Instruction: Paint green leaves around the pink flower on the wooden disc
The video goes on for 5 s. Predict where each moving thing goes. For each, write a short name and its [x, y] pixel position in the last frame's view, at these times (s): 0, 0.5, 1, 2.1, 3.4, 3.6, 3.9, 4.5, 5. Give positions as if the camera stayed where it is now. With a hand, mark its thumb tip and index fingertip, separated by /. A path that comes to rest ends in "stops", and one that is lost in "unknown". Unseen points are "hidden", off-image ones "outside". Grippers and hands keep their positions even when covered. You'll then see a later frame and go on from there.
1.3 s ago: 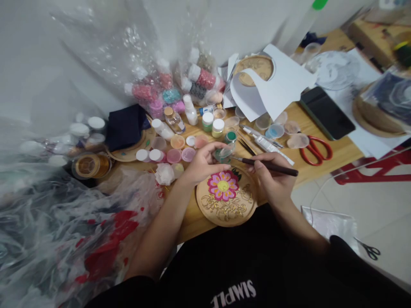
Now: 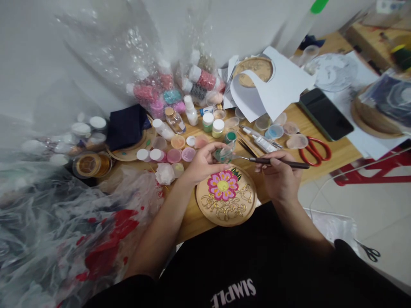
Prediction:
palette knife with dark handle: [271, 162] [283, 180] [276, 180] [276, 182] [280, 179] [290, 171] [271, 164] [261, 155] [255, 141]
right hand: [267, 159]/[266, 159] [277, 176]/[277, 176] [267, 176]/[265, 177] [265, 177]/[264, 178] [272, 175]/[270, 175] [287, 162]/[285, 169] [263, 161]/[262, 159] [252, 151]/[249, 153] [240, 149]/[242, 151]

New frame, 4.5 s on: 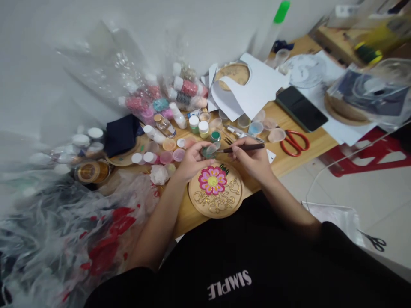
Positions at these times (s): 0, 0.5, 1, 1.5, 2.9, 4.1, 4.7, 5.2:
palette knife with dark handle: [240, 149] [231, 137] [225, 134] [230, 129] [233, 125] [230, 129] stops
small clear lidded cup of green paint: [209, 151] [212, 154] [209, 152] [208, 152] [215, 150] [214, 154] [211, 155] [211, 159]
large clear plastic bag with red print: [83, 231] [83, 231] [83, 231] [83, 231] [83, 231] [73, 244] [100, 225] [100, 225]
left hand: [218, 164]/[211, 146] [218, 165]/[214, 145] [218, 163]/[212, 145] [217, 161]/[214, 145] [179, 165]/[186, 144] [127, 206]/[105, 202] [119, 193]/[100, 188] [216, 164]/[208, 154]
right hand: [232, 146]/[231, 149] [217, 145]/[223, 147] [209, 143]/[216, 145] [216, 131]/[211, 129] [213, 139]/[211, 142] [212, 143]/[211, 146] [211, 147]/[209, 148] [211, 146]/[209, 149]

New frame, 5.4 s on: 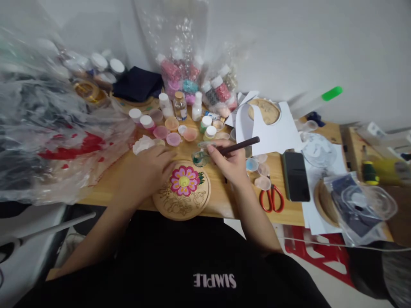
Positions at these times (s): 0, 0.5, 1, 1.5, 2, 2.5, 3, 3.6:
wooden disc with pink flower: [182, 190] [182, 189] [187, 186] [204, 186] [192, 185] [186, 188] [197, 183] [195, 185]
left hand: [177, 161]/[176, 159] [149, 184]/[146, 197] [157, 171]/[158, 178] [176, 185]/[167, 195] [170, 168]/[167, 172] [187, 160]/[183, 163] [190, 159]/[191, 151] [176, 166]/[176, 152]

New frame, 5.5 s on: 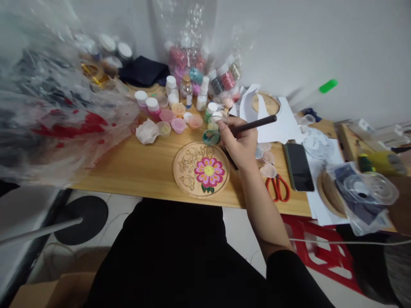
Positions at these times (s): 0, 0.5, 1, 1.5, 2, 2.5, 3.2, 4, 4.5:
palette knife with dark handle: [247, 127] [248, 128] [241, 129] [241, 129] [241, 125] [225, 109] [207, 118] [210, 126] [211, 131]
small clear lidded cup of green paint: [211, 136] [211, 137] [210, 136] [211, 137] [206, 138] [194, 124] [183, 122] [187, 131] [186, 132]
right hand: [219, 123]/[215, 124] [218, 125]/[215, 125] [217, 126]/[212, 126] [216, 125]/[212, 126] [215, 121]/[209, 129] [193, 104]/[196, 104] [193, 117]/[205, 124] [202, 125]/[203, 124] [202, 127]/[205, 129]

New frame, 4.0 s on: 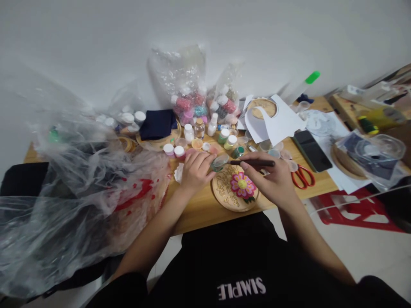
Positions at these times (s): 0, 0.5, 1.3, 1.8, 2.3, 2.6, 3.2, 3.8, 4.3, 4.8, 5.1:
palette knife with dark handle: [247, 163] [247, 164] [247, 162] [250, 162] [250, 164] [250, 167] [248, 170] [280, 162] hidden hidden hidden
small clear lidded cup of green paint: [218, 163] [216, 164] [216, 164] [215, 163] [216, 164] [215, 164] [216, 166] [213, 157] [240, 136] [225, 153] [226, 155]
left hand: [215, 166]/[216, 156] [215, 165]/[214, 157] [215, 165]/[214, 157] [216, 165]/[213, 157] [215, 165]/[214, 156] [214, 165]/[214, 157] [213, 164]/[213, 157] [215, 157]/[216, 143] [253, 143]/[242, 107] [234, 153]/[228, 117] unknown
right hand: [241, 164]/[239, 161] [240, 164]/[239, 163] [243, 158]/[245, 160] [250, 156]/[249, 160] [246, 163]/[245, 162] [243, 167]/[242, 165] [242, 169]/[240, 166] [266, 160]/[263, 153] unknown

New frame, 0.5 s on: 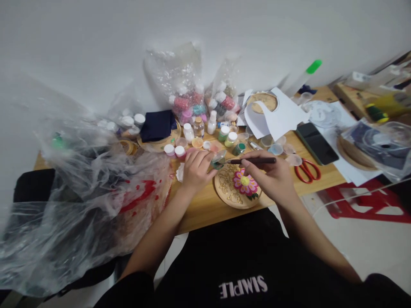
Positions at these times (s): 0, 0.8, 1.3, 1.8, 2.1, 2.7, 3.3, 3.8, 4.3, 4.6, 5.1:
palette knife with dark handle: [248, 161] [248, 158] [251, 158] [251, 161] [252, 163] [249, 166] [280, 156] hidden hidden hidden hidden
small clear lidded cup of green paint: [217, 162] [217, 162] [216, 162] [217, 162] [217, 163] [217, 164] [213, 155] [235, 132] [217, 150] [218, 152] [219, 147]
left hand: [216, 163]/[215, 155] [217, 163]/[215, 155] [217, 163]/[214, 155] [216, 163]/[214, 155] [216, 163]/[215, 155] [215, 162]/[214, 155] [215, 156]/[215, 141] [249, 139]/[235, 102] [227, 149]/[216, 113] unknown
right hand: [241, 161]/[240, 160] [244, 154]/[246, 157] [250, 152]/[250, 156] [246, 160]/[246, 159] [244, 164]/[243, 161] [242, 166]/[241, 163] [265, 155]/[262, 148] unknown

